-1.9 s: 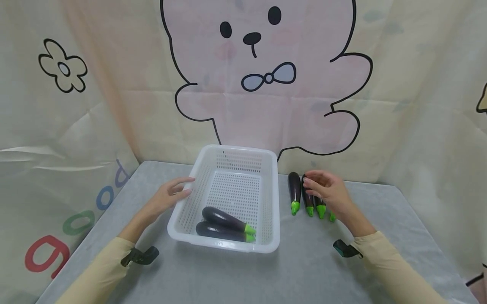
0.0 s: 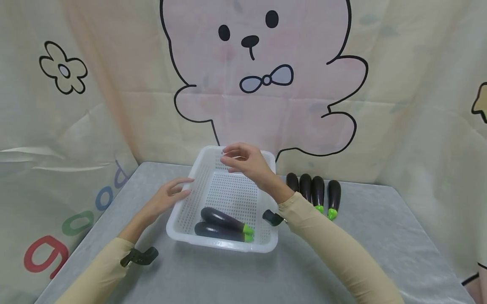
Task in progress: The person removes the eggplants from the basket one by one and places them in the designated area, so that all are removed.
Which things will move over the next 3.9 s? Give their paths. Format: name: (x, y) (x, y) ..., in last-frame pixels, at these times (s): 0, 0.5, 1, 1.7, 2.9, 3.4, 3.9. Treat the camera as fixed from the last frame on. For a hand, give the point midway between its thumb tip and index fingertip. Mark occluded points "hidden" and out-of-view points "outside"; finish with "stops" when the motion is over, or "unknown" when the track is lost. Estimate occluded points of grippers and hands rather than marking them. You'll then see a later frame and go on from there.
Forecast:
right hand: (226, 157) (213, 163) (211, 173) (211, 193) (204, 211) (206, 215) (207, 209)

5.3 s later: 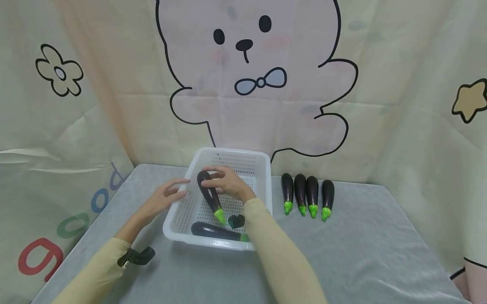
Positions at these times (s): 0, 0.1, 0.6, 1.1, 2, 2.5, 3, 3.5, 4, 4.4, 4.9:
purple eggplant with green stem: (211, 196) (210, 194) (209, 186) (216, 175) (247, 164) (264, 164) (285, 169) (302, 180) (324, 193) (337, 200) (344, 202)
right hand: (204, 178) (204, 177) (206, 166) (215, 155) (249, 144) (268, 142) (289, 147) (307, 158) (328, 172) (342, 179) (349, 180)

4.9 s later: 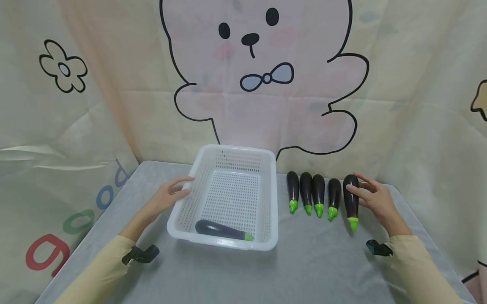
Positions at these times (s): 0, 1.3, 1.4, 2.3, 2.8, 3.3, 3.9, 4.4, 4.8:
right hand: (357, 180) (355, 182) (354, 183) (363, 181) (362, 179) (347, 175) (317, 162) (292, 156) (269, 162)

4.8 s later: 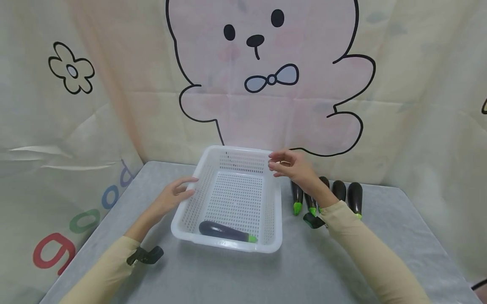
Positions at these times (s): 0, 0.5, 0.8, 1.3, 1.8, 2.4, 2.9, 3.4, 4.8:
right hand: (273, 163) (261, 179) (252, 192) (239, 209) (225, 220) (219, 221) (216, 222) (214, 224) (220, 235)

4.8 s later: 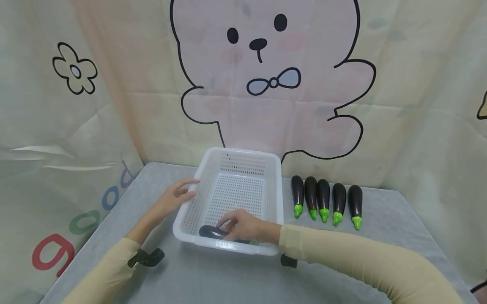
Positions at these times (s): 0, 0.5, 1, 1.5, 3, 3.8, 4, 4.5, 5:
purple eggplant with green stem: (226, 236) (224, 230) (222, 224) (222, 216) (248, 196) (276, 191) (284, 192) (305, 198) (322, 206)
right hand: (222, 236) (219, 229) (218, 221) (219, 214) (250, 193) (278, 186) (286, 186) (307, 192) (323, 199)

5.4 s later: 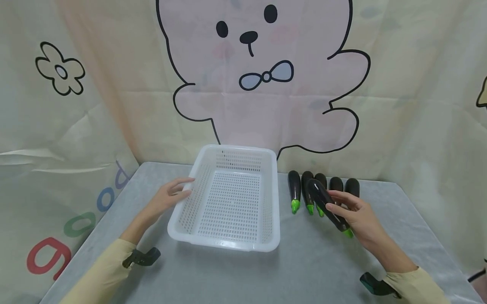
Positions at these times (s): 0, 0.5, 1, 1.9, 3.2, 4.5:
purple eggplant with green stem: (330, 207) (346, 209) (362, 206) (371, 202) (377, 201) (375, 200)
right hand: (332, 199) (349, 200) (368, 197) (383, 186) (387, 189) (383, 191)

